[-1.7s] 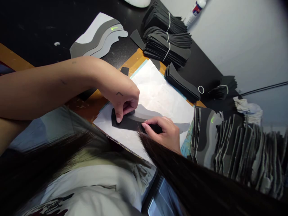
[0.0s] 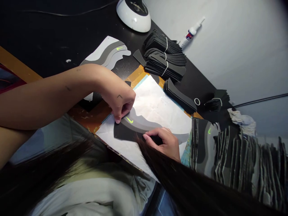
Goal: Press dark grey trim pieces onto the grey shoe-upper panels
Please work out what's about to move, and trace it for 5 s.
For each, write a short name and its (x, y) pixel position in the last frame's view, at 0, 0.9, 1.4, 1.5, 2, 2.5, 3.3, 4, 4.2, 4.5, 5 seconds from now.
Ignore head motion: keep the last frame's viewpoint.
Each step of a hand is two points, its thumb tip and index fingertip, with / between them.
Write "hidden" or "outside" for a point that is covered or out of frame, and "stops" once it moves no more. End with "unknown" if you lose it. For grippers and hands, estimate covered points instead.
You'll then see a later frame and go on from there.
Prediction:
dark grey curved trim strip: (138, 136) (138, 137) (138, 137) (137, 137) (138, 137) (141, 140) stops
left hand: (117, 118)/(115, 118) (117, 117)/(115, 115) (116, 117)/(115, 115) (115, 117)/(115, 115) (119, 131)/(131, 129) (117, 164)/(125, 132) (117, 157)/(126, 129) (132, 169)/(137, 132) (131, 168)/(136, 132) (131, 165)/(137, 133) (130, 155)/(139, 132)

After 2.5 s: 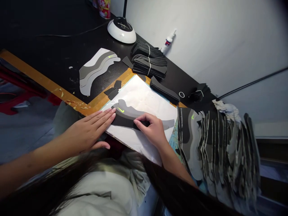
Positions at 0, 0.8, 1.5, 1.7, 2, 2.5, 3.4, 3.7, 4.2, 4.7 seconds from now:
dark grey curved trim strip: (130, 124) (131, 124) (132, 125) (132, 125) (132, 126) (132, 125) (134, 125) (135, 126) (135, 125) (138, 127)
left hand: (112, 145)/(117, 116) (112, 140)/(117, 115) (124, 147)/(126, 117) (123, 146)/(126, 117) (123, 144)/(127, 117) (122, 137)/(128, 118) (122, 136)/(135, 121) stops
right hand: (135, 120)/(136, 123) (136, 121)/(136, 124) (136, 122)/(137, 124) (136, 123)/(136, 124) (136, 123)/(136, 124) (136, 122)/(137, 124) (136, 121)/(137, 123) (141, 123)/(141, 123) stops

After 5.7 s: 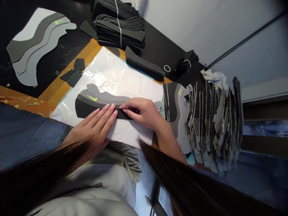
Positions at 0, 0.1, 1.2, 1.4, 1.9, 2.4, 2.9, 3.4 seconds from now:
dark grey curved trim strip: (118, 115) (118, 115) (123, 116) (124, 113) (119, 117) hidden hidden hidden
grey shoe-upper panel with green swoosh: (116, 101) (116, 101) (116, 101) (116, 101) (116, 101) (115, 78) (113, 41) (120, 59)
left hand: (106, 133)/(119, 111) (108, 132)/(119, 111) (116, 133)/(125, 112) (115, 134)/(126, 115) (122, 146)/(132, 117) unknown
right hand: (125, 110)/(121, 112) (126, 110)/(122, 111) (128, 116)/(123, 109) (128, 120)/(124, 109) (133, 103)/(131, 102) (160, 84)/(155, 87) (142, 102)/(141, 72) (163, 79)/(166, 74)

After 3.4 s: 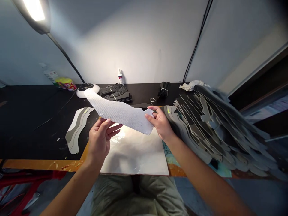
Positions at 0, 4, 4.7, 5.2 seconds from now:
grey shoe-upper panel with green swoosh: (121, 113) (129, 129) stops

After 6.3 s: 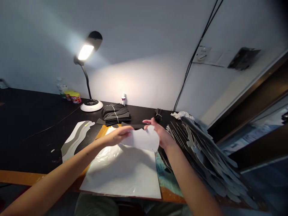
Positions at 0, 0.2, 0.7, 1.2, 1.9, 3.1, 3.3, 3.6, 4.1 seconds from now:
dark grey curved trim strip: hidden (119, 125) (115, 134) (141, 124) (133, 127) (137, 127) (136, 126) (156, 123) (157, 147)
grey shoe-upper panel with green swoosh: (140, 139) (120, 121) (120, 131) (146, 123) (139, 125) (143, 125) (143, 124) (159, 116) (162, 142)
left hand: (131, 135)/(133, 134) (125, 116)/(124, 121) (118, 122)/(120, 128) (129, 122)/(129, 121) (134, 128)/(131, 135) (127, 123)/(124, 132) (126, 122)/(121, 130) (129, 126)/(126, 128) (128, 125)/(125, 126)
right hand: (149, 121)/(142, 123) (152, 120)/(141, 121) (138, 131)/(136, 135) (149, 125)/(148, 129) (145, 128)/(143, 133) (142, 130)/(142, 135) (143, 130)/(143, 135) (165, 116)/(166, 121) (164, 139)/(163, 133)

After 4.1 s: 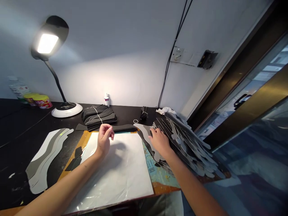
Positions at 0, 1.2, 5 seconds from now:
dark grey curved trim strip: (146, 145) hidden (147, 135)
grey shoe-upper panel with green swoosh: (150, 138) (151, 153) (157, 141)
white and grey striped shoe-upper panel: (45, 157) (45, 157) (47, 146)
left hand: (113, 128)/(110, 129) (116, 128)/(113, 130) (54, 153)/(39, 138)
right hand: (152, 136)/(150, 130) (132, 145)/(134, 146) (155, 147)/(152, 137)

